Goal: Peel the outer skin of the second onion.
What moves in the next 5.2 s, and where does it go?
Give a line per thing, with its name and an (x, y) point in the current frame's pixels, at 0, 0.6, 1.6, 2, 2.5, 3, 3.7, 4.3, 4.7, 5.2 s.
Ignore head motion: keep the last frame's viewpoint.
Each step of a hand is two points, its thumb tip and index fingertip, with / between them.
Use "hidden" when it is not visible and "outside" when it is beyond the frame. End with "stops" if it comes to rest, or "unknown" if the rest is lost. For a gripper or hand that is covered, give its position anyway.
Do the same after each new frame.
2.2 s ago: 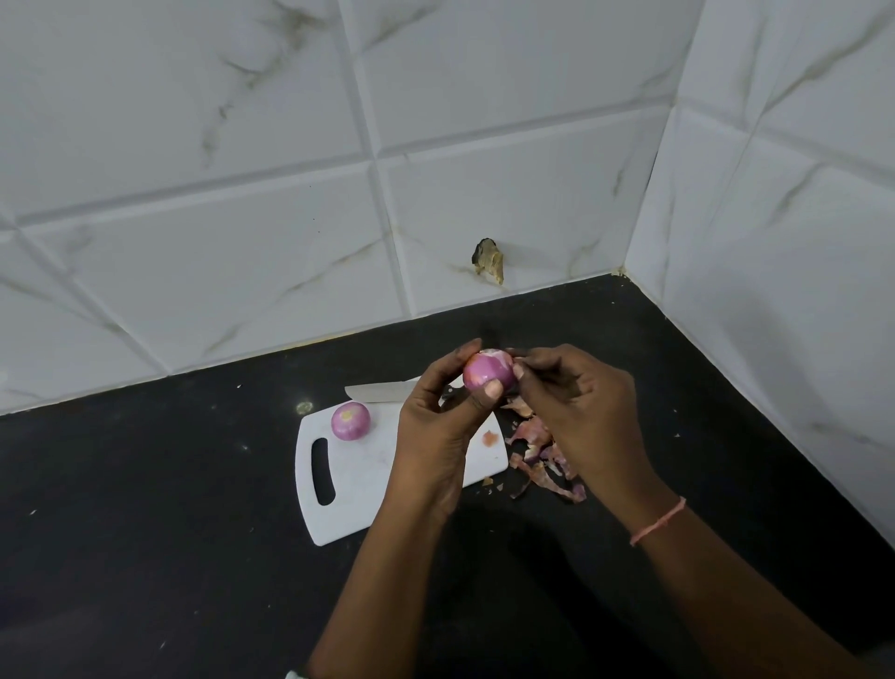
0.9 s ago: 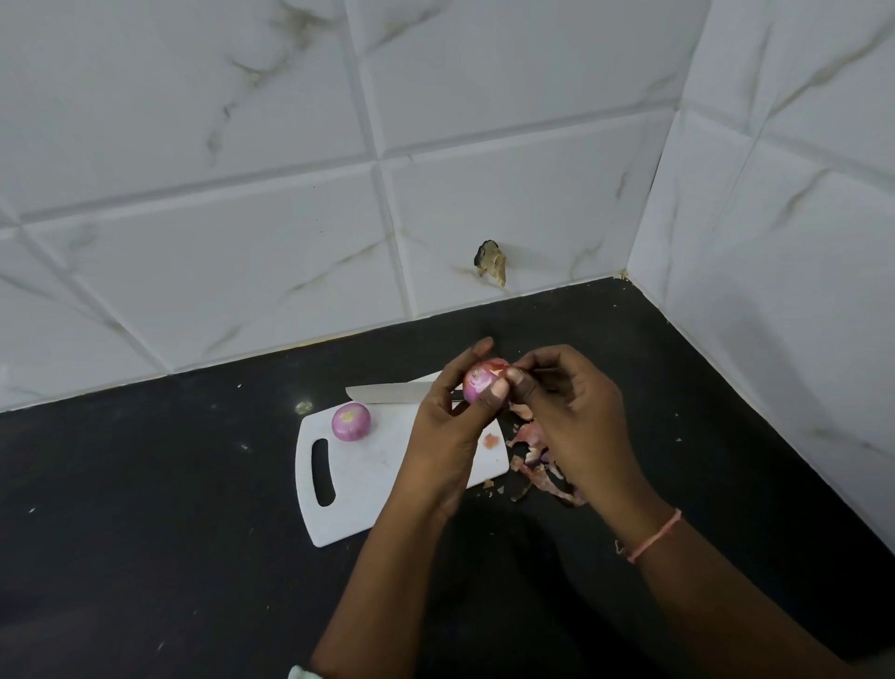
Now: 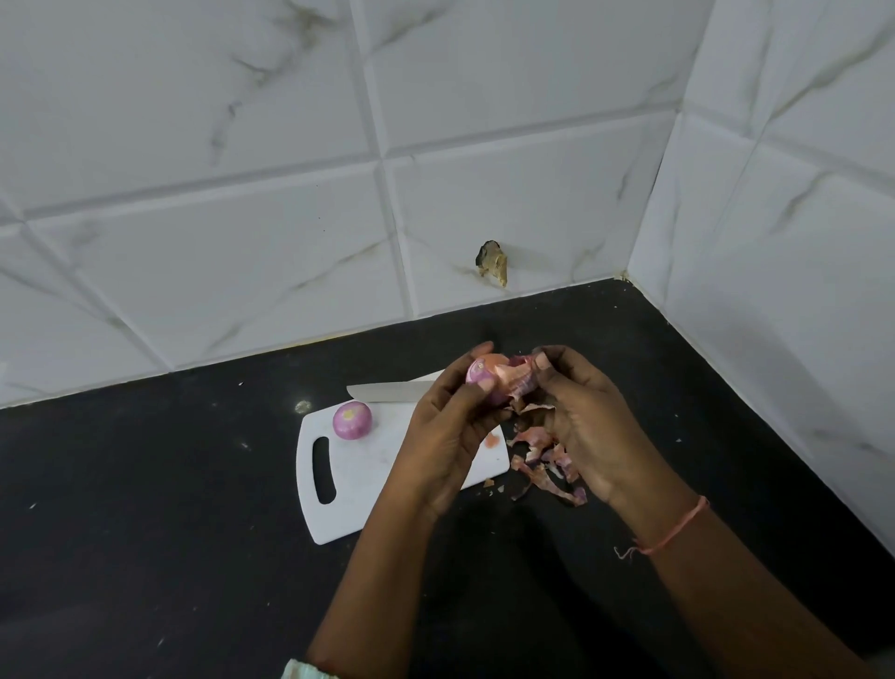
left hand: (490, 380)/(494, 350) (468, 366)/(493, 370) (482, 368)/(487, 375) (479, 366)/(482, 374) (483, 377)/(485, 377) (485, 371)/(482, 378) (490, 377)/(494, 378) (509, 400)/(503, 358) (514, 395)/(490, 351) (520, 402)/(492, 353)
right hand: (536, 359)/(521, 359) (565, 380)/(570, 375) (513, 380)/(512, 366) (506, 379)/(508, 372) (526, 374)/(527, 367) (509, 377)/(508, 373) (510, 374)/(515, 369) (570, 388)/(553, 373) (562, 366)/(534, 359) (521, 376)/(521, 364)

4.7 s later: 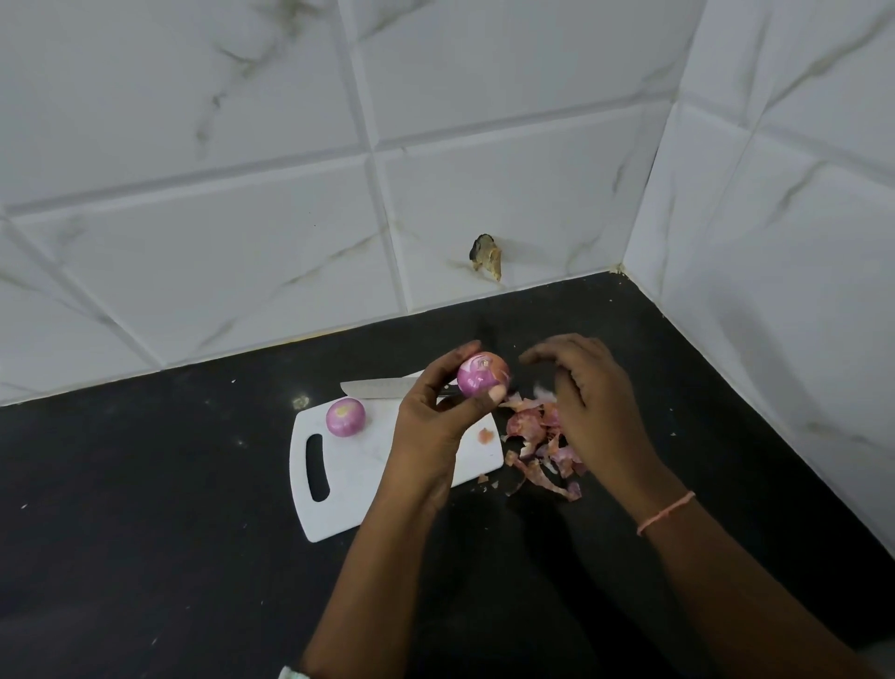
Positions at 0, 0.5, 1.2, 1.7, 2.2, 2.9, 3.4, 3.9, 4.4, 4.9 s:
small red onion: (482, 377) (485, 379) (479, 381) (477, 380) (458, 377) (422, 391) (399, 390) (406, 386) (402, 378) (400, 385)
left hand: (505, 392)/(481, 347) (511, 398)/(483, 350) (508, 401)/(476, 354) (514, 402)/(475, 351) (489, 407)/(455, 354) (442, 409)/(431, 361) (424, 408)/(409, 358) (441, 408)/(402, 360) (378, 371)/(414, 380) (427, 417)/(404, 354)
right hand: (554, 362)/(526, 354) (512, 372)/(513, 360) (505, 378)/(507, 361) (509, 377)/(508, 362) (478, 382)/(484, 355) (454, 380)/(458, 373) (518, 383)/(520, 377) (446, 382)/(447, 375) (541, 415)/(526, 395) (419, 400)/(431, 367)

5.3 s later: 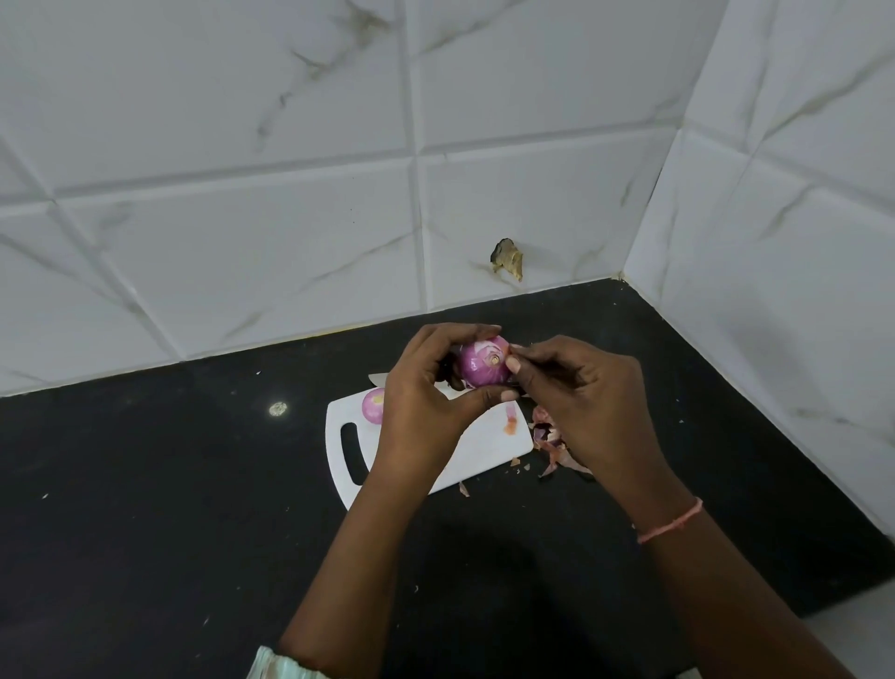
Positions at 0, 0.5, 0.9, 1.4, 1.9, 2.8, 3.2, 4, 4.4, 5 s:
small red onion: (485, 361) (490, 363) (485, 361) (482, 353) (481, 354) (473, 361) (466, 367) (465, 358) (465, 363) (468, 378)
left hand: (515, 388)/(490, 331) (522, 389)/(490, 333) (518, 385)/(492, 332) (510, 379)/(466, 330) (510, 382)/(471, 329) (455, 338)/(484, 327) (455, 353)/(473, 346) (430, 335)/(492, 364) (445, 343)/(494, 361) (464, 352)/(488, 325)
right hand: (516, 365)/(511, 350) (520, 354)/(522, 335) (517, 360)/(514, 351) (557, 339)/(552, 335) (505, 368)/(512, 347) (512, 350)/(514, 347) (514, 358)/(516, 353) (520, 336)/(509, 351) (527, 340)/(513, 345) (481, 369)/(484, 354)

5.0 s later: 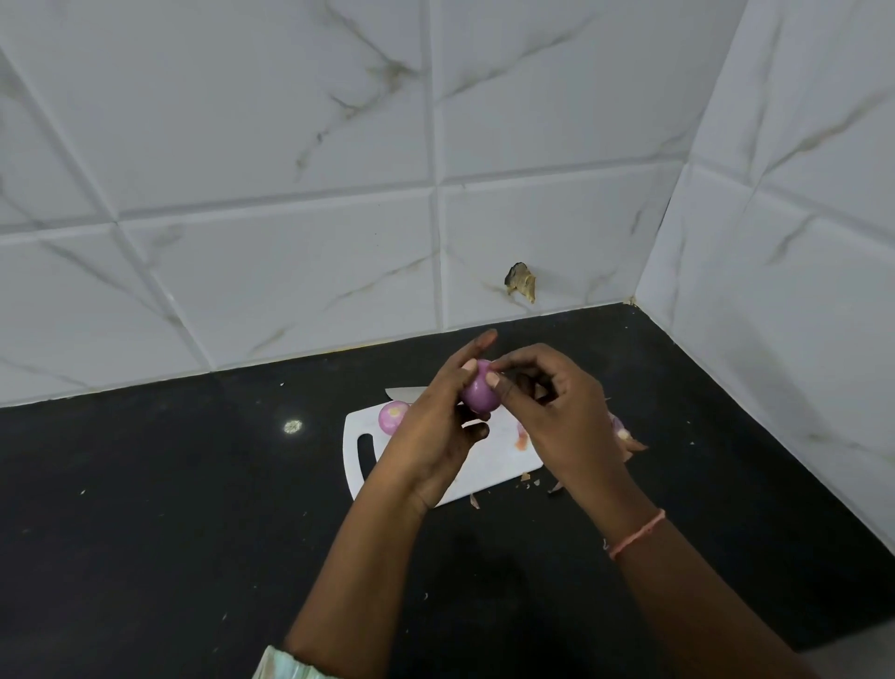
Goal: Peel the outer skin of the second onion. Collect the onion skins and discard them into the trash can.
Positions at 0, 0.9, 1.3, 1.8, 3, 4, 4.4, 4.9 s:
small red onion: (480, 386) (473, 389) (459, 393) (433, 456) (440, 455) (411, 461) stops
black-handled kitchen knife: (408, 393) (408, 393) (408, 393) (408, 393) (408, 393) (464, 410) (469, 415) (476, 428)
large bunch of onion skins: (620, 437) (620, 437) (620, 437) (620, 437) (620, 437) (620, 437) (620, 437) (563, 396)
left hand: (476, 362)/(499, 338) (463, 376)/(495, 369) (452, 388)/(478, 383) (443, 458)/(428, 436) (455, 465)/(439, 433) (413, 421)/(387, 398) (425, 429)/(419, 406) (481, 415)/(469, 376)
right hand: (492, 378)/(494, 363) (614, 405)/(613, 382) (607, 429)/(588, 419) (445, 550)/(437, 499) (574, 429)/(574, 409) (474, 451)/(484, 423) (471, 455)/(482, 428) (553, 429)/(573, 388)

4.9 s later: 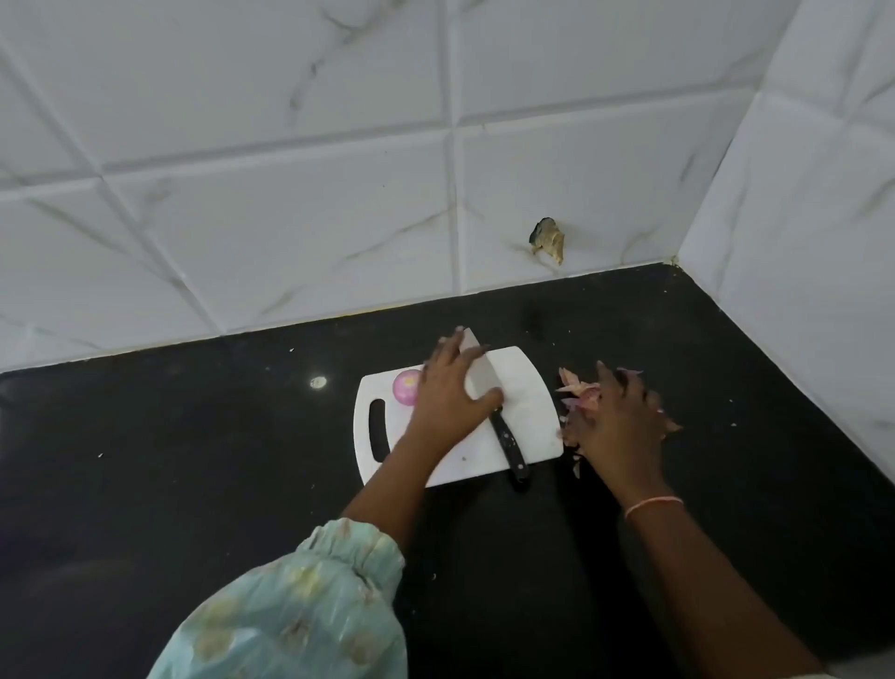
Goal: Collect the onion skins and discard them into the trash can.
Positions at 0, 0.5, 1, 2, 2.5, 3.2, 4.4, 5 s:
large bunch of onion skins: (594, 407) (625, 430) (647, 415) outside outside outside outside hidden
left hand: (497, 391)/(486, 348) (604, 427)/(612, 411) (606, 407)/(610, 396) outside outside outside outside (599, 497)/(593, 452)
right hand: (578, 407)/(603, 363) (629, 433)/(608, 421) (673, 412)/(680, 403) outside outside outside outside (603, 540)/(690, 513)

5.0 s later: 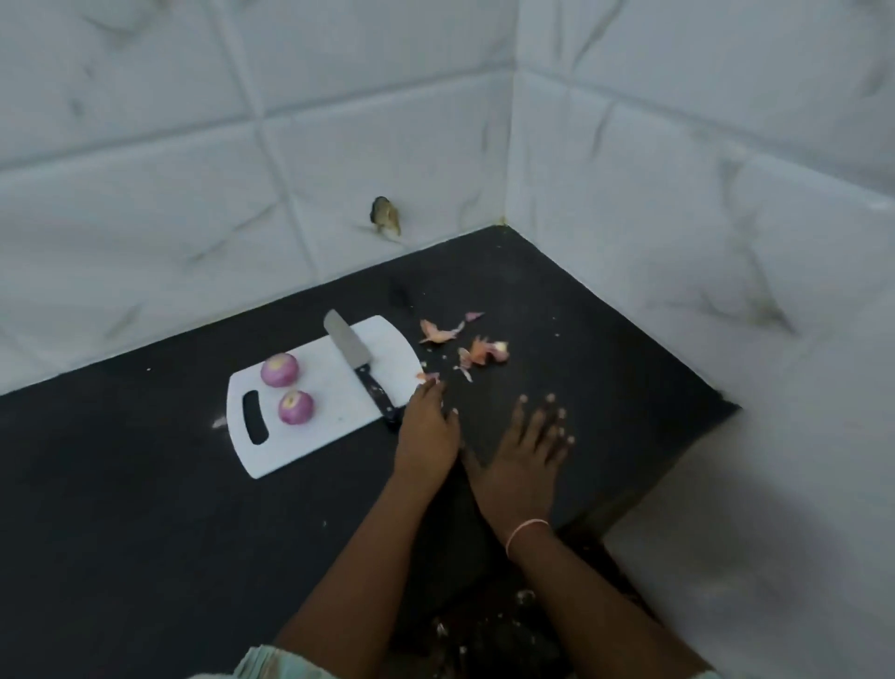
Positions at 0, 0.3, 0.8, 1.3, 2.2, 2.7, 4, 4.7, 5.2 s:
small bunch of onion skins: (468, 346) (468, 346) (473, 344) (459, 359) (501, 353) (615, 464) outside outside hidden
left hand: (450, 410)/(442, 378) (440, 395)/(442, 373) (454, 359)/(462, 353) (467, 374)/(459, 333) (497, 351)/(501, 349) (611, 473)/(611, 467) outside outside outside
right hand: (462, 445)/(525, 404) (478, 379)/(509, 343) (501, 336)/(508, 304) (471, 339)/(460, 330) (511, 354)/(513, 340) (623, 461)/(630, 455) outside outside outside

